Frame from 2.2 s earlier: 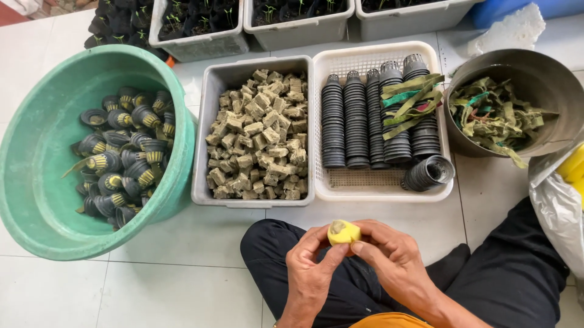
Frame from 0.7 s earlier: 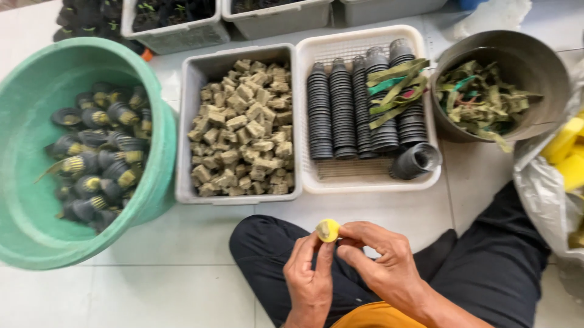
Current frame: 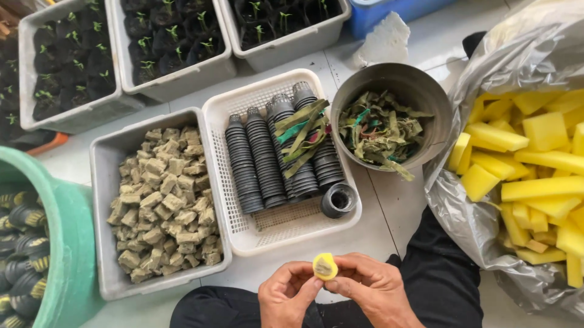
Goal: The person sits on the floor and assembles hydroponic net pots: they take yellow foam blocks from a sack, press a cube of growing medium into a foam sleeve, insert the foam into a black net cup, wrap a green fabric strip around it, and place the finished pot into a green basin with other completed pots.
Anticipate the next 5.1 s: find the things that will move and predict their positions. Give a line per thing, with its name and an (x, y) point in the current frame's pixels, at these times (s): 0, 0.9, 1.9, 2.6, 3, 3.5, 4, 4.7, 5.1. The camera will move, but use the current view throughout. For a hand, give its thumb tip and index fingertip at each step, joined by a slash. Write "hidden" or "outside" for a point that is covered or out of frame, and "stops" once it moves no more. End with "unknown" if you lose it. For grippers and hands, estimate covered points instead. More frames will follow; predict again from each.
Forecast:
yellow foam plug with growing cube and teal wick: (325, 266) (398, 228) (372, 271) (365, 281) (370, 286) (370, 288) (371, 281) (364, 293) (365, 288)
black plastic net cup: (340, 199) (353, 195) (361, 285) (375, 279) (381, 283) (381, 284) (389, 273) (376, 290) (383, 280)
left hand: (318, 279)/(316, 266) (364, 207)/(342, 184) (376, 312)/(348, 263) (356, 304)/(345, 278) (351, 315)/(347, 289) (351, 312)/(345, 301) (327, 309)/(324, 302) outside/(337, 321) outside/(324, 327)
right hand: (334, 282)/(328, 263) (402, 241)/(402, 227) (388, 287)/(386, 263) (393, 279)/(385, 269) (395, 276)/(385, 272) (394, 279)/(386, 271) (398, 275)/(389, 267) (392, 283)/(384, 276) (394, 285)/(388, 277)

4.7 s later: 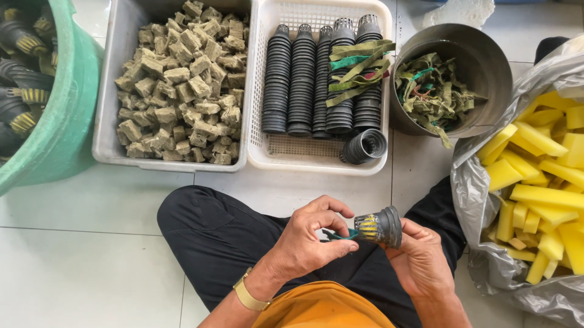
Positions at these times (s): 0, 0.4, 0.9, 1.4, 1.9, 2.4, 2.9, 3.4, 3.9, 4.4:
yellow foam plug with growing cube and teal wick: (369, 227) (371, 223) (354, 234) (364, 241) (368, 225) (356, 228) (355, 230) (340, 226) (349, 242) (335, 231)
black plastic net cup: (381, 227) (384, 224) (366, 230) (376, 237) (380, 227) (369, 231) (359, 235) (344, 228) (353, 243) (341, 236)
left hand: (354, 248)/(345, 238) (338, 248)/(325, 243) (357, 246)/(363, 213) (361, 253)/(369, 222) (348, 235)/(353, 218) (348, 249)/(356, 210) (351, 242)/(355, 211) (337, 244)/(339, 215) (339, 253)/(352, 225) (333, 251)/(344, 216)
right hand: (390, 229)/(384, 223) (393, 230)/(390, 223) (373, 238)/(369, 231) (377, 239)/(367, 222) (386, 230)/(376, 223) (378, 238)/(370, 228) (366, 237)/(365, 225) (368, 236)/(372, 232) (368, 248)/(356, 244) (355, 260)/(345, 239)

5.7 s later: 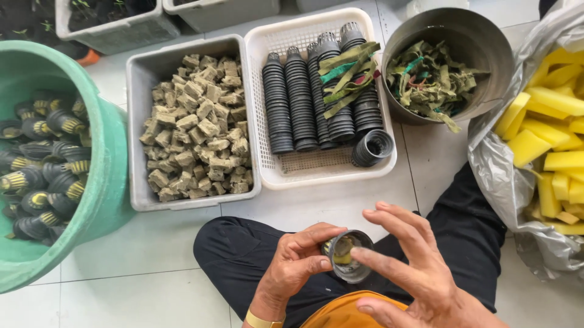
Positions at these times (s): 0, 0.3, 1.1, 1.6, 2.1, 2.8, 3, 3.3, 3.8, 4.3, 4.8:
yellow foam plug with growing cube and teal wick: (342, 251) (349, 256) (346, 246) (356, 230) (344, 238) outside hidden hidden hidden hidden hidden
black plastic net cup: (349, 255) (359, 259) (362, 251) (365, 222) (352, 229) outside hidden hidden hidden hidden hidden
left hand: (330, 265)/(344, 230) (338, 266)/(354, 232) (350, 265)/(359, 229) (343, 233)/(353, 223) (350, 249)/(351, 233) (10, 185)/outside (136, 204)/(103, 196) (314, 220)/(345, 212) (304, 251)/(291, 235) (312, 257)/(306, 230) (313, 265)/(310, 245)
right hand: (358, 299)/(353, 256) (359, 302)/(356, 245) (359, 296)/(369, 251) (394, 228)/(383, 214) (392, 228)/(378, 205) (385, 223)/(387, 195) (378, 231)/(379, 215) (314, 285)/(309, 235) (367, 251)/(370, 244) (331, 231)/(324, 228) (370, 193)/(366, 185)

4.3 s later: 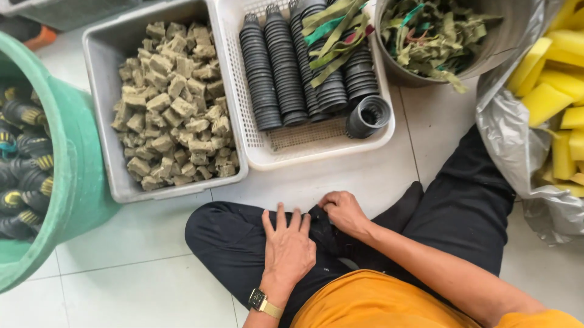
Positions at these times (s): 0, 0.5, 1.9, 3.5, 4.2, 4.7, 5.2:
olive green fabric strip: hidden hidden hidden (447, 28) outside (398, 167) (366, 197)
left hand: (309, 237)/(302, 211) (310, 245)/(307, 225) (361, 261)/(360, 234) unknown
right hand: (329, 208)/(321, 205) (368, 165)/(363, 157) (422, 133)/(421, 119) (453, 18)/(457, 19) outside (405, 154)/(398, 158) (379, 199)/(379, 186)

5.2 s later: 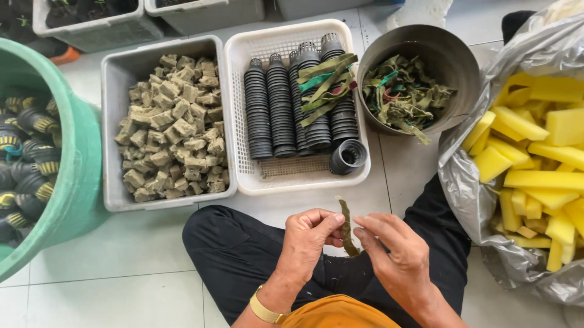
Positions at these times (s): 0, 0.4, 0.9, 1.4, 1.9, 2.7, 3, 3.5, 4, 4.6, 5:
olive green fabric strip: (347, 228) (359, 236) (363, 230) (352, 238) (357, 238) (357, 262) (356, 265) (345, 259) (353, 270) (364, 253) (351, 267)
left hand: (340, 216)/(346, 220) (348, 224)/(353, 229) (355, 231)/(360, 232) (342, 228)/(346, 229) (351, 239)/(351, 237) (349, 267)/(354, 257) (346, 267)/(355, 258) (337, 263)/(343, 252) (345, 274)/(355, 238) (357, 265)/(358, 235) (352, 254)/(352, 255)
right hand: (358, 230)/(358, 219) (368, 234)/(371, 231) (365, 242)/(367, 234) (373, 255)/(371, 248) (362, 257)/(364, 254) (386, 240)/(378, 236) (378, 250)/(373, 252) (410, 246)/(404, 244) (379, 252)/(377, 251) (374, 252)/(368, 250) (371, 250)/(365, 250)

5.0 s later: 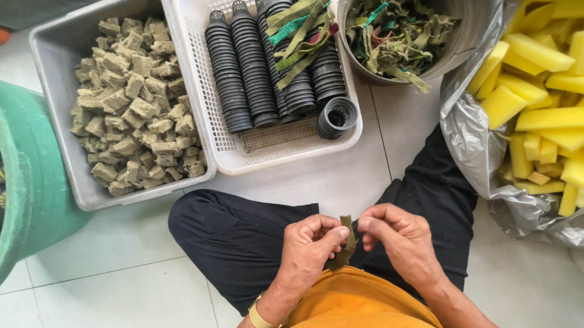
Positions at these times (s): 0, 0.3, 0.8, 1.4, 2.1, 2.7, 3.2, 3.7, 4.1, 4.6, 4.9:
olive green fabric strip: (345, 243) (349, 235) (347, 227) (346, 217) (343, 223) (338, 220) (336, 224) (337, 232) (337, 230) (339, 240) (333, 227)
left hand: (345, 230)/(345, 229) (344, 227)/(345, 228) (338, 222)/(342, 220) (341, 225)/(344, 223) (335, 225)/(340, 223) (333, 224)/(338, 221) (337, 231)/(342, 223) (337, 238)/(342, 230) (338, 235)/(345, 229) (337, 239)/(343, 233) (326, 231)/(336, 225)
right hand: (366, 222)/(360, 222) (365, 226)/(359, 225) (357, 235)/(354, 231) (356, 230)/(358, 224) (378, 215)/(374, 216) (372, 219)/(369, 220) (362, 224)/(362, 224) (365, 221)/(361, 226) (355, 231)/(356, 227) (353, 232)/(356, 227) (375, 208)/(378, 205)

